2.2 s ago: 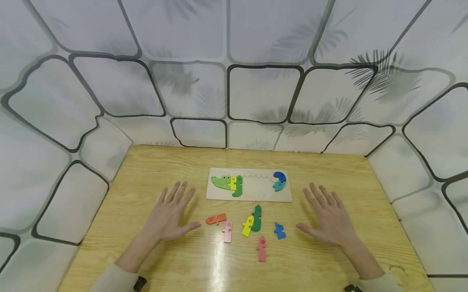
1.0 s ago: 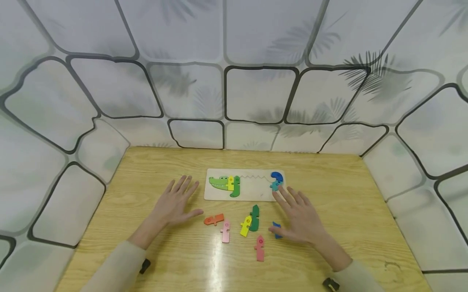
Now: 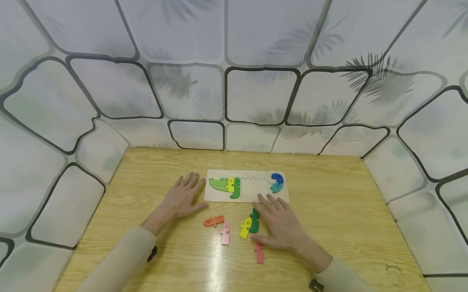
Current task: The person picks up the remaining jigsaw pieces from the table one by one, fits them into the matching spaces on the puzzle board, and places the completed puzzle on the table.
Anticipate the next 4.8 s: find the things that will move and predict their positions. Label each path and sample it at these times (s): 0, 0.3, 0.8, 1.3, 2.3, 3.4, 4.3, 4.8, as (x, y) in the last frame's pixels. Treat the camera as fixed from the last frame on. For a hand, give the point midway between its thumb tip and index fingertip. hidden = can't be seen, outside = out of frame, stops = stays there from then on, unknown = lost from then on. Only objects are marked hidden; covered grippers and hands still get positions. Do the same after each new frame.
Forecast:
right hand: (252, 218) (248, 223) (246, 229) stops

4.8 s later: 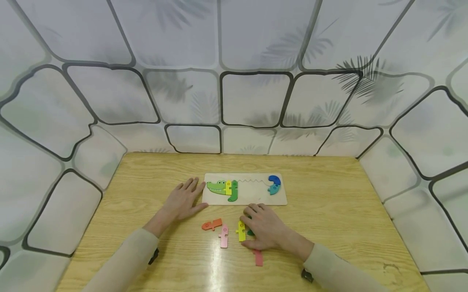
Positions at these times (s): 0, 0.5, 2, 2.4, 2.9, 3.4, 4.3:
yellow wooden puzzle piece: (242, 230) (241, 228) (245, 211) (246, 206) (247, 200) (246, 194) (243, 188)
right hand: (241, 231) (241, 229) (244, 211) (245, 206) (245, 199) (245, 194) (242, 188)

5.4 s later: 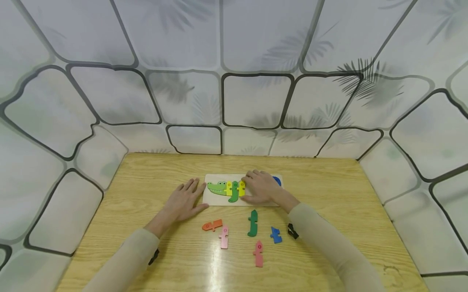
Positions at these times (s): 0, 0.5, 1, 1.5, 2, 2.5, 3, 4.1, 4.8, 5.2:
right hand: (241, 188) (240, 189) (240, 188) (239, 188) (240, 189) (240, 189) (234, 194) (222, 214) (218, 222) (216, 225)

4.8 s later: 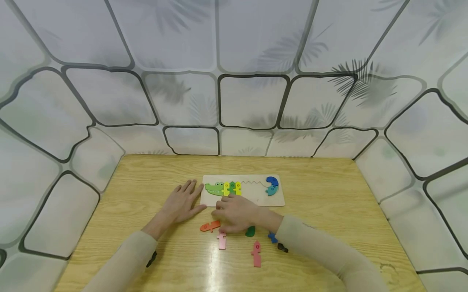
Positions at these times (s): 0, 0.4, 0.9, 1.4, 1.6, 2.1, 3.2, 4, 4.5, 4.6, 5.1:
orange wooden puzzle piece: (210, 226) (210, 226) (210, 226) (209, 226) (209, 226) (212, 224) (220, 219) (228, 218) stops
right hand: (216, 222) (213, 225) (213, 226) (214, 226) (214, 225) (216, 224) (224, 218) (231, 218) (234, 219) stops

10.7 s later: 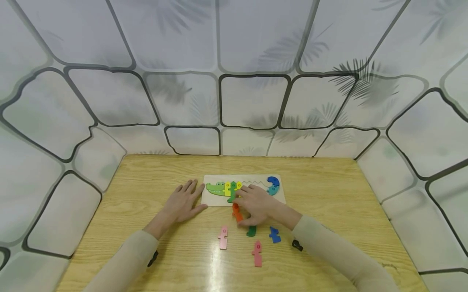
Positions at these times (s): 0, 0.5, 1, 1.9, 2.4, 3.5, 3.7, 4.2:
orange wooden puzzle piece: (238, 213) (240, 208) (242, 202) (246, 194) (247, 191) stops
right hand: (235, 213) (238, 207) (241, 202) (244, 195) (245, 192) stops

